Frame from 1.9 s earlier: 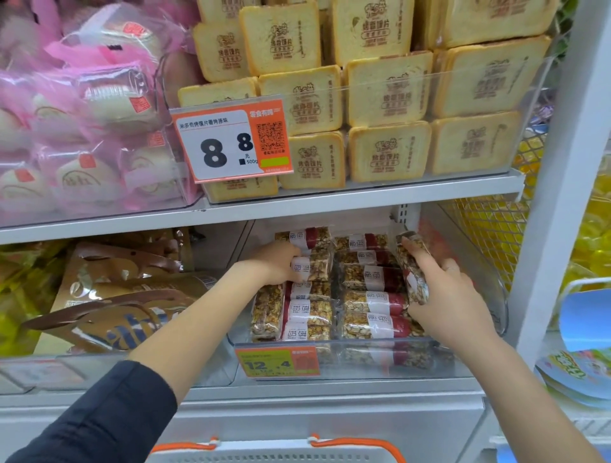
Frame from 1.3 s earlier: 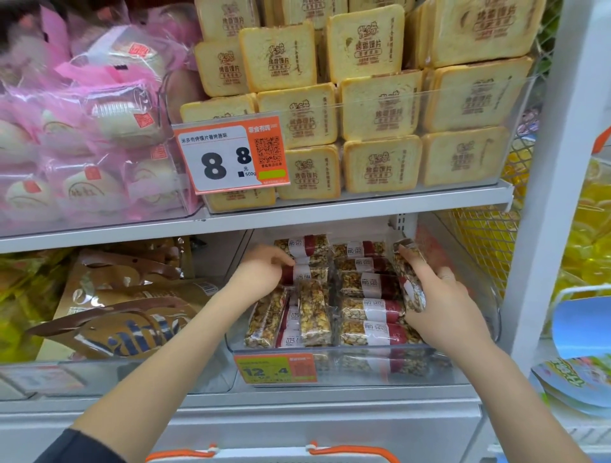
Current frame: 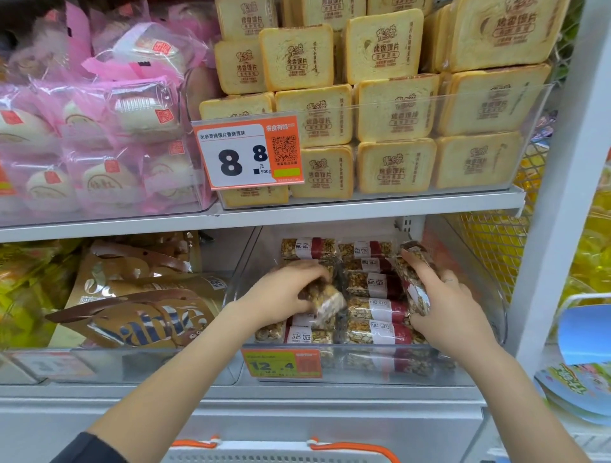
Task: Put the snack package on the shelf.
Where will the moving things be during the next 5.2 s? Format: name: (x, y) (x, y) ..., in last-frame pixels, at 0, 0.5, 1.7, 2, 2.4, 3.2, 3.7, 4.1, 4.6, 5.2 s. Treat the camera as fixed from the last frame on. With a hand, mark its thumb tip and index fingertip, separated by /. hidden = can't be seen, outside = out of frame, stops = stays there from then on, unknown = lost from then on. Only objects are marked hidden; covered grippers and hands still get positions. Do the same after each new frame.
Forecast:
nut bar with red and white label: (325, 298) (339, 283) (362, 279) (354, 266) (306, 254) (308, 271) hidden hidden hidden hidden
nut bar with red and white label: (271, 331) (271, 331) (271, 331) (271, 331) (271, 331) (284, 320) (322, 297) (301, 283) (303, 273) (305, 264)
nut bar with red and white label: (412, 281) hidden hidden hidden (433, 296) (433, 296) (433, 296) (433, 296) (412, 288) (395, 284)
left hand: (312, 300)/(331, 275) (344, 276)/(349, 274) (285, 244)/(300, 229) (313, 264)/(331, 231) (299, 263)/(305, 243) (272, 303)/(301, 295) (315, 301)/(300, 263) (295, 284)/(303, 260) unknown
right hand: (416, 310)/(406, 247) (382, 307)/(372, 244) (372, 293)/(393, 276) (358, 277)/(382, 257) (371, 263)/(375, 243) (372, 283)/(360, 255) (331, 310)/(335, 276) (343, 294)/(344, 260) (420, 304)/(428, 273) (389, 288)/(401, 251)

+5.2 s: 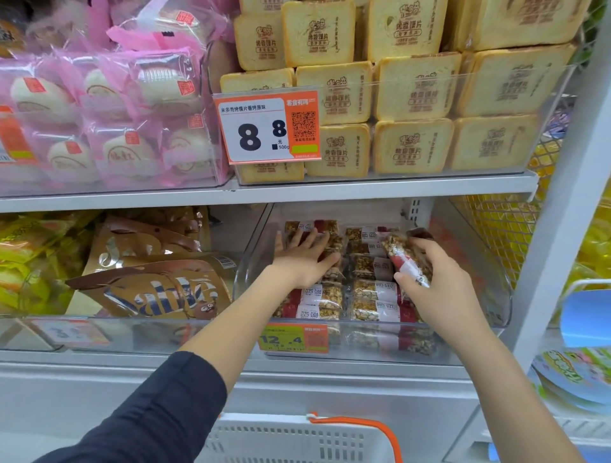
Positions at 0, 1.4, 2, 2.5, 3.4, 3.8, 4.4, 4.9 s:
nut bar with red and white label: (407, 261) (361, 286) (319, 277) (315, 279) (282, 282) stops
nut bar with red and white label: (408, 271) (408, 271) (408, 271) (408, 271) (408, 271) (390, 255) (314, 295) (302, 303)
left hand: (337, 252)/(326, 232) (344, 289)/(351, 249) (296, 277)/(296, 262) (323, 290)/(312, 260) (272, 344)/(274, 316) (278, 335)/(284, 300) (277, 308)/(281, 272) (310, 317)/(299, 300)
right hand: (397, 269)/(411, 234) (354, 301)/(357, 253) (330, 280)/(325, 263) (326, 289)/(319, 260) (336, 270)/(350, 231) (405, 251)/(415, 246) (349, 271)/(356, 281) (320, 281)/(328, 274)

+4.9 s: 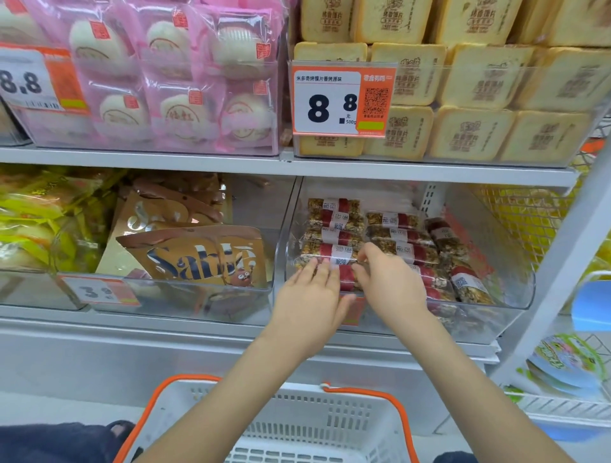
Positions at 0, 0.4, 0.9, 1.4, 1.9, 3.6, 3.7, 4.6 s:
nut bar with red and white label: (344, 277) (342, 278) (334, 277) (324, 273) hidden hidden hidden hidden
brown Sable cookie pouch: (200, 260) (200, 260) (200, 260) (200, 260) (206, 274) (196, 269) (198, 266) (251, 222)
brown Sable cookie pouch: (234, 231) hidden hidden hidden (179, 234) hidden (263, 205) hidden
left hand: (352, 289)/(333, 276) (314, 266)/(333, 259) (334, 265)/(326, 238) (159, 281)/(169, 256) (143, 284)/(163, 259) (168, 258)/(162, 260) (170, 256)/(165, 259) (172, 249)/(170, 252)
right hand: (356, 259)/(362, 253) (352, 283)/(359, 264) (334, 256)/(339, 242) (220, 257)/(221, 209) (183, 233)/(199, 226) unknown

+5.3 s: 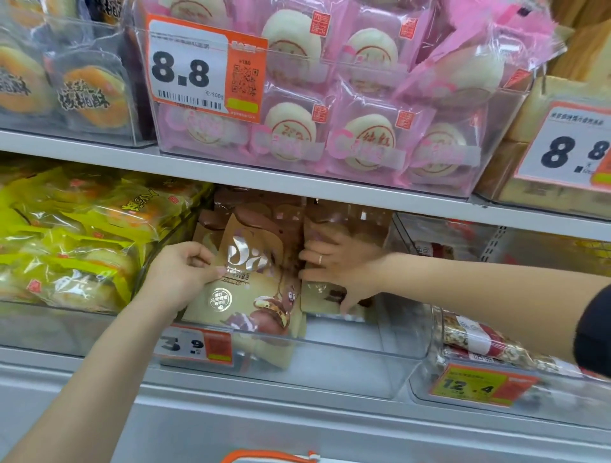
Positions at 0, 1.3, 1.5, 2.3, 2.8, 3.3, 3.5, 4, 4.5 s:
brown Sable cookie pouch: (342, 263) (341, 271) (333, 270) (345, 274) (375, 297) (375, 297) hidden hidden hidden
brown Sable cookie pouch: (248, 282) (235, 302) (238, 303) (252, 300) (309, 307) (339, 325) (333, 323) stops
brown Sable cookie pouch: (207, 234) (207, 234) (207, 234) (207, 234) (207, 234) (245, 269) (252, 276) (255, 277) (247, 286)
left hand: (228, 269)/(217, 267) (289, 274)/(287, 268) (270, 278)/(270, 264) (234, 275)/(196, 262) (265, 274)/(265, 286) (273, 281)/(268, 293) (231, 254)/(239, 237) (252, 242)/(231, 191) (247, 240)/(235, 234)
right hand: (340, 308)/(296, 267) (356, 302)/(312, 294) (359, 301)/(295, 288) (342, 330)/(296, 274) (334, 251)/(344, 233) (313, 262)/(313, 220) (274, 239)/(283, 187) (271, 211)/(277, 196) (265, 236)/(269, 239)

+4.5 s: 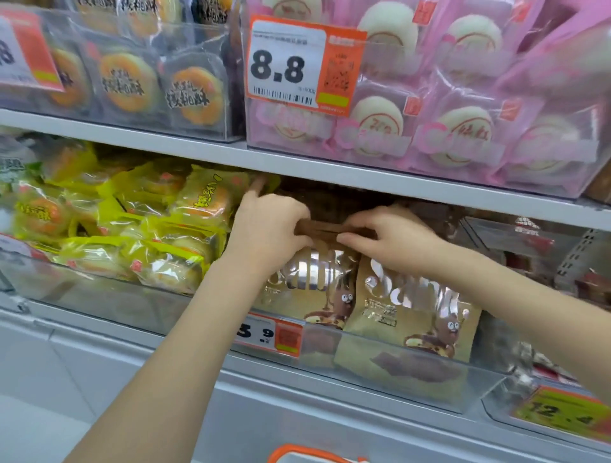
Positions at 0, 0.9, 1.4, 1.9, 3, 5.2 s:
brown Sable cookie pouch: (409, 325) (409, 325) (409, 325) (409, 325) (409, 325) (440, 331)
brown Sable cookie pouch: (310, 282) (305, 311) (304, 305) (301, 299) (316, 280) (317, 255)
brown Sable cookie pouch: (319, 215) (319, 215) (315, 231) (313, 219) (309, 217) (346, 204)
left hand: (315, 236)/(304, 229) (286, 288)/(308, 265) (285, 266)/(293, 262) (275, 262)/(289, 233) (287, 262)/(293, 257) (390, 302)/(387, 310)
right hand: (335, 233)/(335, 237) (318, 267)/(303, 260) (341, 210)/(340, 210) (340, 233)/(336, 188) (337, 204)/(336, 204) unknown

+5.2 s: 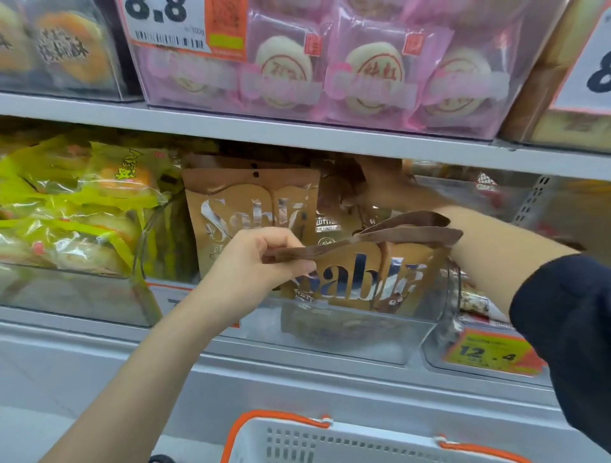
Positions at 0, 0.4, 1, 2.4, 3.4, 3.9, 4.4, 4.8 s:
brown Sable cookie pouch: (406, 224) (407, 216) (406, 214) (359, 196) hidden hidden hidden hidden
brown Sable cookie pouch: hidden hidden (353, 197) (358, 171) hidden hidden hidden hidden
brown Sable cookie pouch: (363, 286) (361, 278) (361, 283) (353, 275) (371, 248) (373, 239) (385, 234) (382, 237)
left hand: (320, 264)/(312, 271) (322, 257)/(318, 265) (321, 251)/(324, 251) (302, 252)/(287, 270) (340, 277)/(322, 170) (326, 295)/(380, 244) (290, 293)/(343, 210) (203, 236)/(172, 163)

